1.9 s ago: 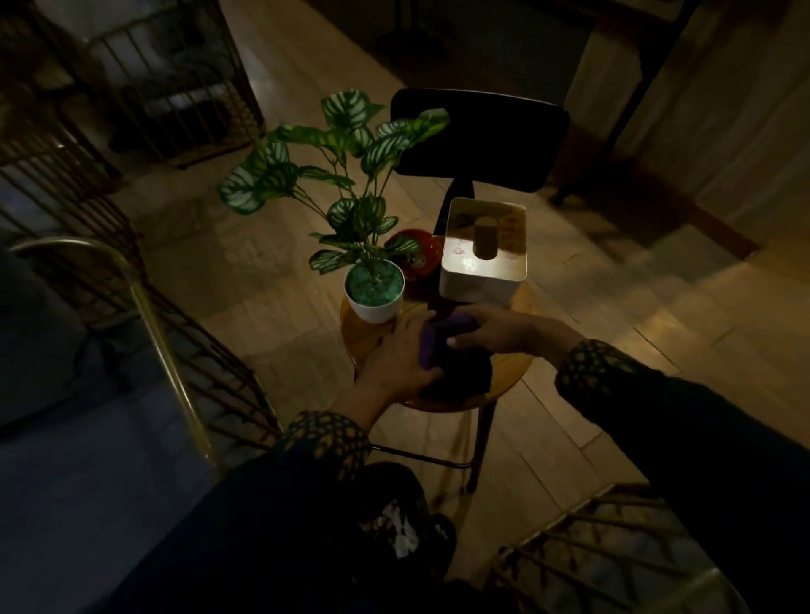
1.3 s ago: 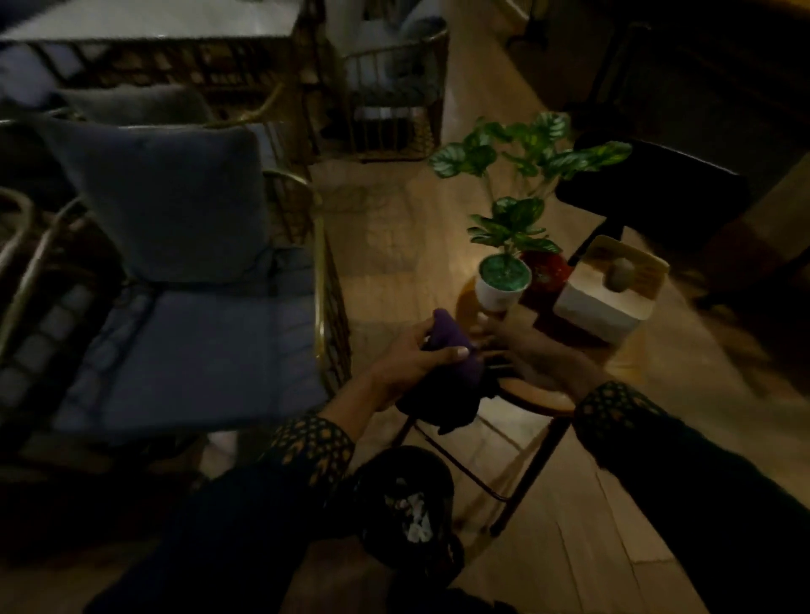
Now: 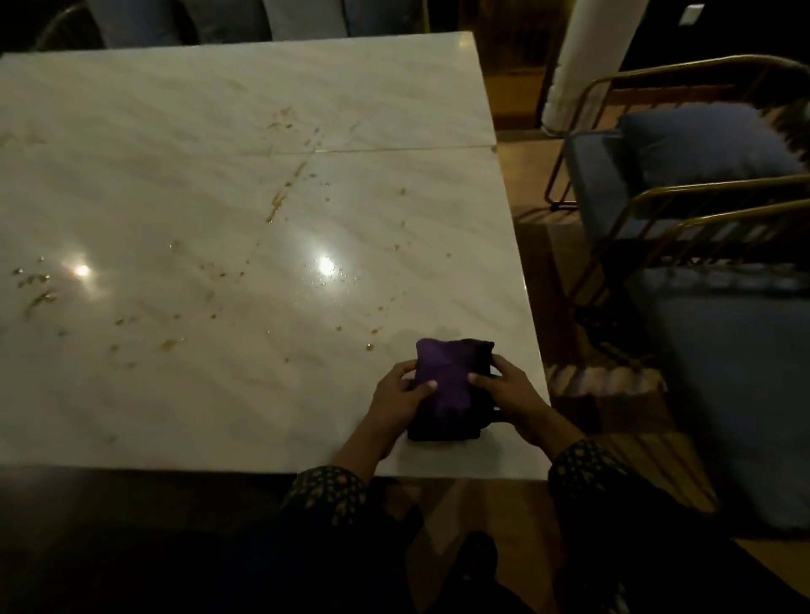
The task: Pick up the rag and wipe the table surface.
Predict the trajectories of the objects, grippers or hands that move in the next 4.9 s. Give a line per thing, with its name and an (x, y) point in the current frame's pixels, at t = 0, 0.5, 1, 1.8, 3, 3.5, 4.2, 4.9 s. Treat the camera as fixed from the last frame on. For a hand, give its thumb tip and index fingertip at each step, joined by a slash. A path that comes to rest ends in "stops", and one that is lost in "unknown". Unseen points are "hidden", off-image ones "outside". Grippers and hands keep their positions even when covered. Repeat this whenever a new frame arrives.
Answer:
folded purple rag: (451, 389) (457, 402) (463, 392) (425, 396) (309, 375) (367, 319) (282, 332) (222, 310)
left hand: (435, 385)/(423, 366) (433, 411)/(418, 388) (335, 406)/(307, 388) (283, 411)/(270, 391) (236, 398)/(227, 392) (212, 390)/(205, 383) (207, 388)/(203, 381) (43, 404)/(42, 398)
right hand: (466, 377)/(472, 358) (450, 393)/(452, 342) (426, 390)/(433, 350) (396, 398)/(391, 364) (279, 377)/(288, 344) (335, 318)/(359, 296) (251, 338)/(256, 308) (189, 315)/(211, 288)

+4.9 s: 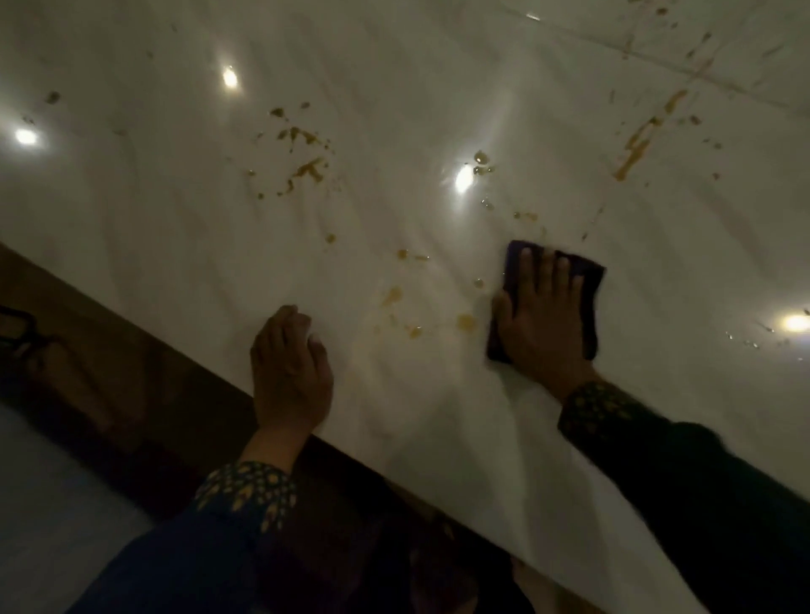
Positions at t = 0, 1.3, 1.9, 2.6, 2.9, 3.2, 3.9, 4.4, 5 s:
folded purple rag: (547, 304) (402, 344) (555, 353) (551, 262) (644, 213) (692, 219) (707, 143) (684, 151) (622, 94)
left hand: (310, 338)/(304, 325) (308, 340)/(304, 326) (421, 279)/(421, 257) (441, 244)/(439, 237) (502, 212)/(501, 200) (529, 216)/(534, 198) (528, 211)/(537, 200) (553, 192)/(546, 191) (579, 172)/(571, 160)
right hand: (504, 293)/(533, 259) (361, 344)/(364, 299) (513, 342)/(534, 301) (517, 257)/(519, 221) (609, 194)/(630, 170) (653, 201)/(682, 172) (676, 121)/(700, 105) (659, 135)/(669, 114) (592, 78)/(602, 56)

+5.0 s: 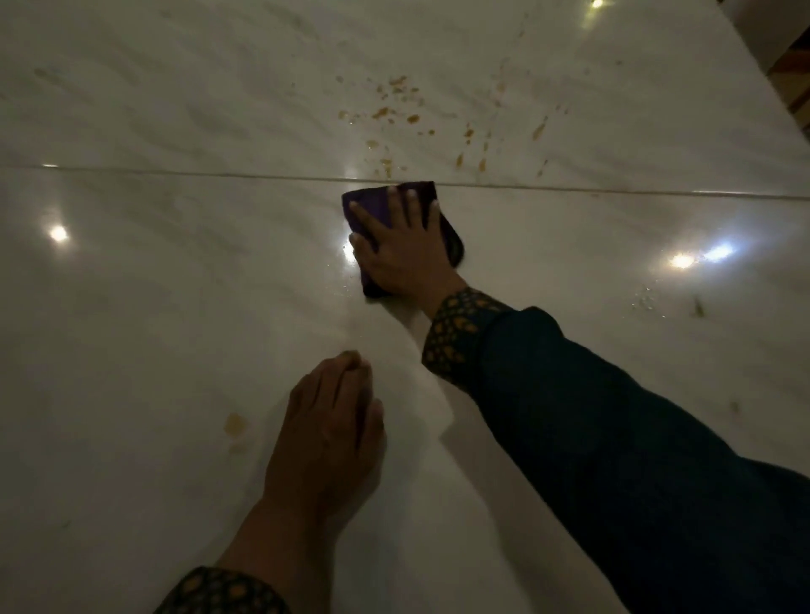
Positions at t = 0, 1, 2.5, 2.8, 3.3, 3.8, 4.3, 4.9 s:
folded purple rag: (401, 238) (556, 332) (581, 423) (801, 468) (674, 591) (721, 514) (450, 613) (266, 610)
left hand: (373, 400)/(364, 368) (383, 384)/(364, 362) (473, 342)/(453, 297) (487, 417)/(466, 356) (487, 474)/(470, 407) outside/(416, 545) outside outside
right hand: (356, 238)/(359, 203) (519, 337)/(522, 288) (526, 412)/(544, 354) (766, 446)/(771, 396) (605, 554)/(639, 488) (659, 484)/(691, 435) outside/(385, 525) outside/(201, 562)

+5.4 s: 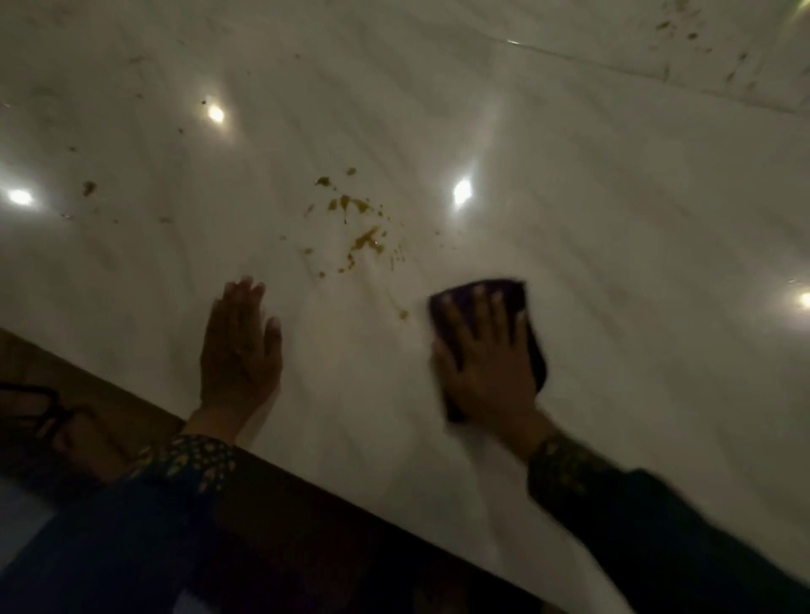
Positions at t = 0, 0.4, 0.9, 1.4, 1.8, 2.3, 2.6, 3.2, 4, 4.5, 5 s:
folded purple rag: (486, 347) (521, 340) (365, 423) (480, 248) (355, 339) (289, 298) (393, 260) (334, 263) (238, 209) (203, 209) (103, 238)
left hand: (272, 319)/(257, 289) (249, 311)/(236, 279) (248, 310)/(238, 280) (247, 309)/(238, 279) (228, 288)/(230, 269) (194, 271)/(195, 243) (197, 271)/(191, 239) (87, 241)/(80, 210) (62, 227)/(54, 199) outside outside
right hand: (439, 346)/(449, 301) (482, 328)/(499, 289) (317, 415)/(339, 370) (443, 229)/(472, 206) (325, 332)/(341, 295) (247, 298)/(268, 262) (358, 254)/(379, 225) (303, 255)/(327, 228) (200, 195)/(242, 176) (171, 202)/(200, 174) (72, 246)/(87, 210)

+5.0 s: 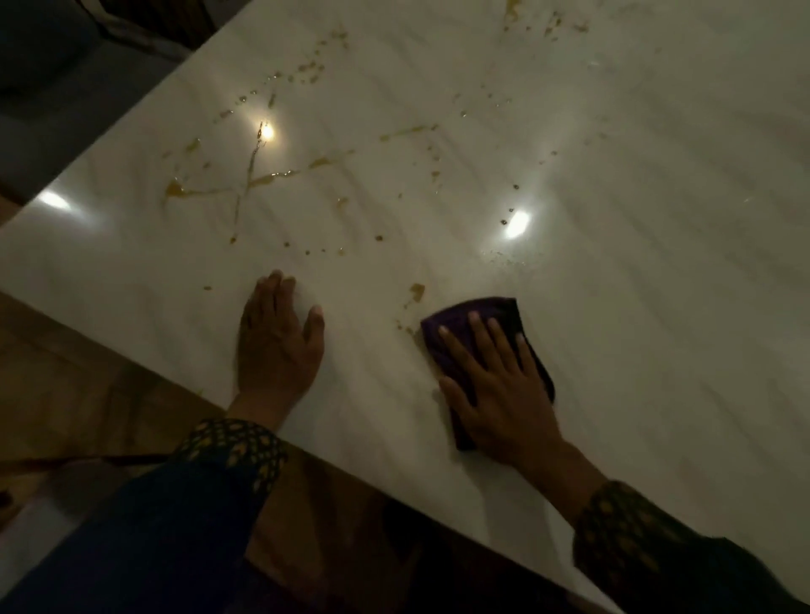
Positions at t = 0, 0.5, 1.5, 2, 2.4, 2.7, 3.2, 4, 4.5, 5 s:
folded purple rag: (486, 370) (392, 351) (479, 263) (671, 218) (678, 162) (575, 160) (629, 158) (566, 290) (438, 244) (368, 233)
left hand: (314, 308)/(285, 279) (297, 307)/(286, 279) (417, 267)/(409, 236) (505, 218)/(493, 199) (518, 189)/(501, 165) (516, 189)/(503, 165) (511, 192)/(500, 167) (493, 299)/(473, 255) (168, 244)/(140, 217) (168, 246)/(142, 217)
right hand: (446, 378)/(448, 328) (352, 359)/(352, 314) (448, 252)/(443, 223) (638, 202)/(647, 175) (646, 142)/(658, 120) (540, 159)/(542, 127) (589, 153)/(597, 127) (525, 289)/(526, 251) (390, 235)/(413, 204) (322, 223)/(347, 195)

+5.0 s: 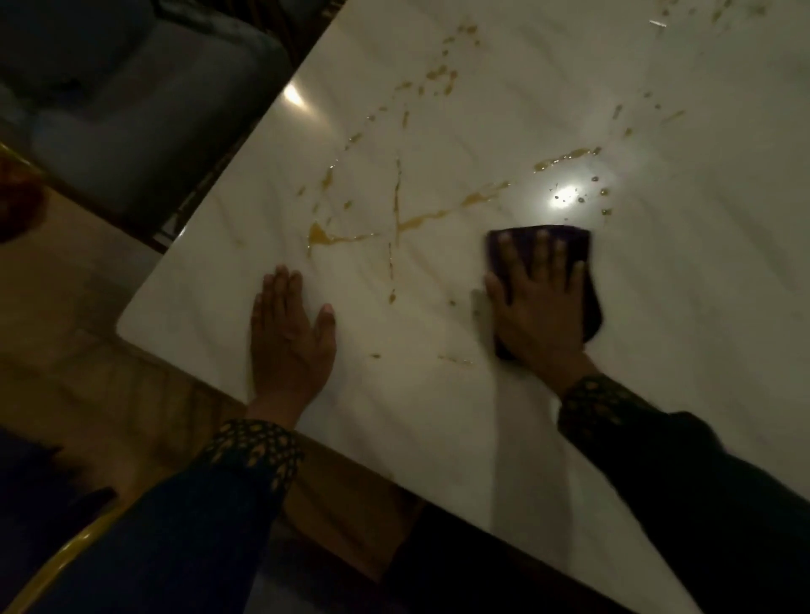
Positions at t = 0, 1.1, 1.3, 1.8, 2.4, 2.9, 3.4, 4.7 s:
folded purple rag: (543, 291) (437, 327) (371, 313) (393, 303) (333, 281) (349, 291) (317, 251) (299, 188)
left hand: (324, 308)/(290, 273) (243, 210)/(240, 178) (243, 211)/(241, 178) (216, 184)/(247, 178) (256, 154)/(261, 149) (338, 88)/(351, 65) (341, 94)/(352, 68) (345, 76)/(354, 68)
right hand: (491, 280)/(510, 242) (398, 299)/(439, 270) (326, 288)/(362, 257) (352, 273)/(394, 248) (321, 238)/(363, 234) (341, 254)/(387, 252) (307, 219)/(350, 212) (294, 162)/(334, 157)

